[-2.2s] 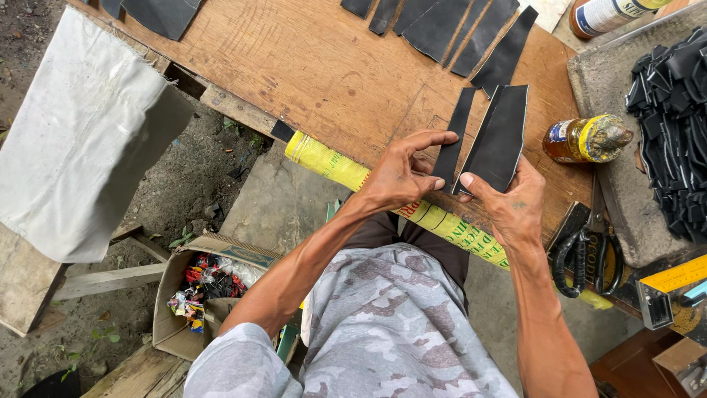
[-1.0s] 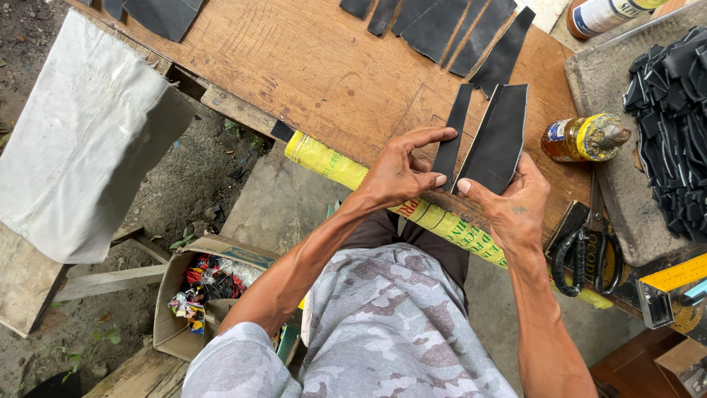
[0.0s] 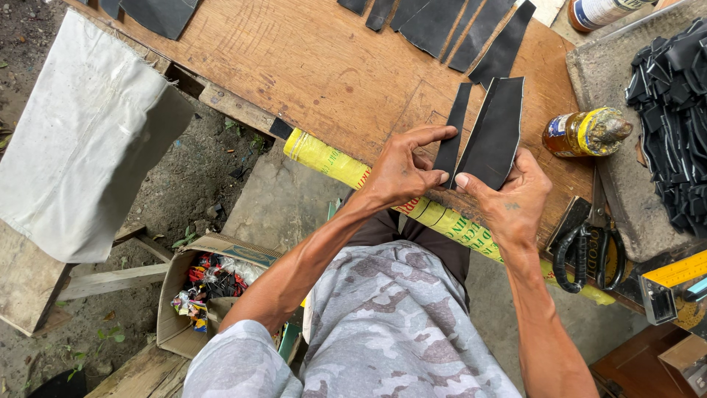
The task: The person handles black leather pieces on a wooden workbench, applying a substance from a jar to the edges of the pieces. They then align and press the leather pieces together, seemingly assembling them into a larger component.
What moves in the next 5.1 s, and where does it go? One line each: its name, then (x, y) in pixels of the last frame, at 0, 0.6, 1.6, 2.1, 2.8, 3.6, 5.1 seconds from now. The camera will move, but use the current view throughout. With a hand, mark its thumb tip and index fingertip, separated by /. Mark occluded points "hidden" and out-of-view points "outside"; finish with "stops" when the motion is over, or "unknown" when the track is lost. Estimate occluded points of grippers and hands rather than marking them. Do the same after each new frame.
narrow black leather strip: (453, 135) (456, 136) (458, 147) (460, 152) (460, 162) (461, 172) (461, 181)
wide tapered black leather piece: (494, 134) (493, 138) (507, 158) (500, 159) (504, 170) (502, 182) (501, 192)
left hand: (441, 178)/(455, 129) (451, 180)/(459, 131) (449, 189)/(461, 141) (445, 193)/(463, 146) (452, 194)/(466, 148) (458, 191)/(472, 152) (459, 191)/(475, 158)
right hand: (459, 176)/(485, 147) (486, 178)/(532, 160) (463, 195)/(480, 169) (457, 201)/(477, 167) (465, 200)/(482, 171) (474, 199)/(492, 167) (477, 200)/(495, 169)

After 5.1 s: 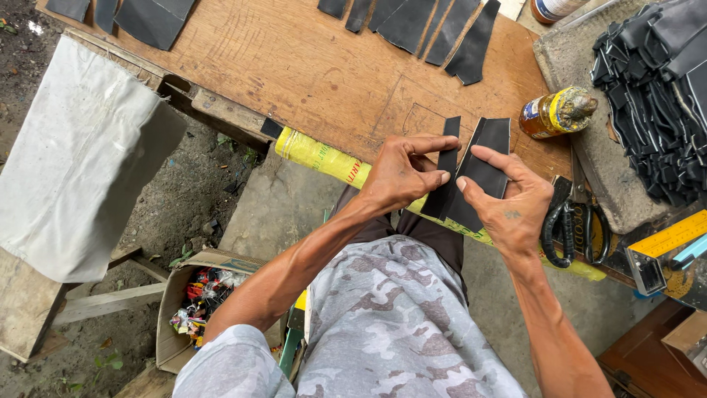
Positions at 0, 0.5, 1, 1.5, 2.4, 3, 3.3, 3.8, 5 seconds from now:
narrow black leather strip: (445, 167) (445, 181) (443, 184) (440, 186) (437, 192) (439, 199) (436, 200) (436, 205) (437, 206)
wide tapered black leather piece: (483, 172) (476, 188) (473, 191) (469, 195) (465, 198) (466, 205) (464, 206) (463, 213) (462, 215)
left hand: (444, 177)/(456, 143) (443, 186)/(461, 148) (446, 180)/(458, 149) (446, 182)/(454, 151) (442, 180)/(448, 153) (444, 181)/(453, 157) (444, 181)/(451, 157) (445, 183)/(451, 160) (449, 169)/(446, 158)
right hand: (461, 183)/(475, 150) (460, 188)/(468, 157) (459, 186)/(468, 159) (455, 189)/(466, 163) (457, 186)/(466, 158) (460, 188)/(470, 158) stops

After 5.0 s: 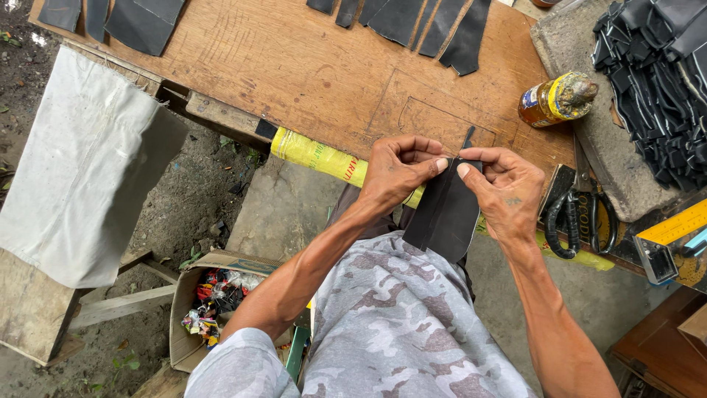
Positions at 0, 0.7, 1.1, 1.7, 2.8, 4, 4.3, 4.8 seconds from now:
narrow black leather strip: (432, 202) (430, 204) (431, 200) (429, 195) (380, 142) (412, 135) (446, 120) (458, 124)
wide tapered black leather piece: (457, 210) (455, 212) (456, 206) (455, 202) (402, 138) (439, 132) (477, 122) (489, 126)
broad trapezoid black leather piece: (145, 18) (145, 18) (145, 18) (145, 18) (145, 18) (133, 5) (339, 125) (391, 125)
left hand: (442, 163)/(439, 152) (444, 167)/(439, 154) (444, 163)/(435, 147) (444, 171)/(434, 154) (387, 139)/(359, 132) (150, 18)/outside (344, 144)/(336, 118) (409, 158)/(401, 126)
right hand: (462, 169)/(466, 153) (461, 171)/(467, 158) (456, 171)/(466, 145) (458, 167)/(485, 139) (401, 175)/(409, 182) (414, 177)/(421, 162) (447, 161)/(447, 153) (455, 167)/(456, 157)

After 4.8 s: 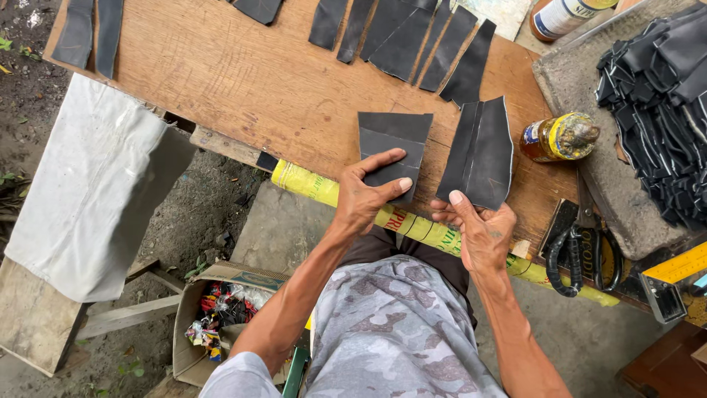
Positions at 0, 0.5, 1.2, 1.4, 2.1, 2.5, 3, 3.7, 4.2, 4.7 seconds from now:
narrow black leather strip: (460, 151) (461, 149) (460, 148) (458, 149) (457, 148) (457, 148) (461, 144) (460, 145) (464, 148) (470, 163)
broad trapezoid black leather piece: (392, 153) (409, 146) (409, 147) (409, 148) (409, 146) (409, 145) (409, 146) (411, 144) (415, 135) (437, 137)
left hand: (410, 184)/(402, 152) (417, 196)/(419, 150) (422, 198)/(421, 151) (422, 197)/(421, 150) (422, 196)/(421, 149) (422, 195)/(421, 149) (429, 187)/(421, 149) (431, 189)/(423, 151) (441, 179)/(428, 144) (449, 191)/(439, 149)
right hand: (456, 195)/(457, 184) (451, 194)/(456, 185) (450, 195)/(456, 187) (450, 195)/(456, 187) (449, 195)/(455, 186) (449, 195)/(454, 186) (447, 194)/(454, 183) (444, 191)/(452, 184) (510, 179)/(531, 161) (484, 194)/(478, 162)

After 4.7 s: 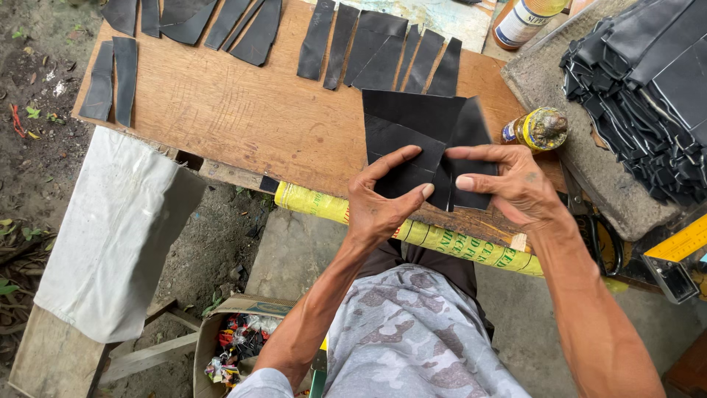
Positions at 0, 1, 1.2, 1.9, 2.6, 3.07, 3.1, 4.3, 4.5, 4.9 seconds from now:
narrow black leather strip: (446, 160) (446, 155) (446, 156) (446, 158) (446, 160) (449, 164) (448, 164) (460, 167) (455, 167) (454, 165)
wide tapered black leather piece: (472, 153) (477, 154) (477, 157) (474, 159) (473, 160) (475, 166) (475, 166) (491, 165) stops
broad trapezoid black leather piece: (410, 139) (401, 148) (403, 150) (402, 149) (404, 155) (409, 153) (409, 153) (410, 175) stops
left hand: (428, 189)/(415, 151) (418, 174)/(410, 151) (420, 178)/(410, 152) (420, 175)/(412, 154) (422, 171)/(411, 155) (427, 173)/(414, 156) (427, 173)/(414, 156) (425, 180)/(453, 144) (427, 180)/(452, 143) (436, 176)/(448, 146)
right hand: (463, 187)/(455, 159) (437, 178)/(449, 163) (437, 180)/(447, 162) (435, 181)/(446, 162) (436, 179)/(447, 165) (436, 183)/(447, 165) (436, 184)/(447, 165) (454, 187)/(464, 163) (452, 184)/(463, 162) (449, 183)/(461, 163)

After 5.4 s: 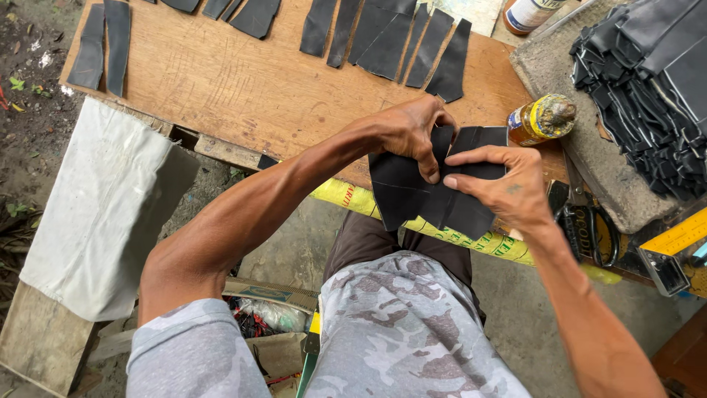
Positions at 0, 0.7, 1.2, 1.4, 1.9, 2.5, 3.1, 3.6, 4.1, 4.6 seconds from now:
narrow black leather strip: (451, 177) (446, 176) (445, 176) (446, 177) (450, 178) (450, 185) (447, 193) stops
wide tapered black leather piece: (483, 182) (475, 180) (475, 180) (475, 181) (479, 183) (480, 189) (477, 199) stops
broad trapezoid black leather piece: (407, 176) (401, 178) (403, 178) (403, 179) (411, 180) (410, 185) (406, 193) stops
left hand: (425, 180)/(441, 156) (421, 173)/(446, 143) (427, 173)/(445, 150) (427, 174)/(446, 151) (433, 172)/(450, 151) (432, 167)/(459, 141) (433, 172)/(451, 141) (435, 169)/(443, 141) (439, 166)/(446, 142) (438, 163)/(444, 138)
right hand: (449, 184)/(452, 160) (444, 177)/(450, 155) (443, 177)/(450, 156) (443, 178)/(450, 157) (445, 174)/(454, 155) (453, 177)/(462, 145) (453, 178)/(457, 154) (451, 175)/(460, 156) (457, 166)/(468, 152) (448, 176)/(463, 147)

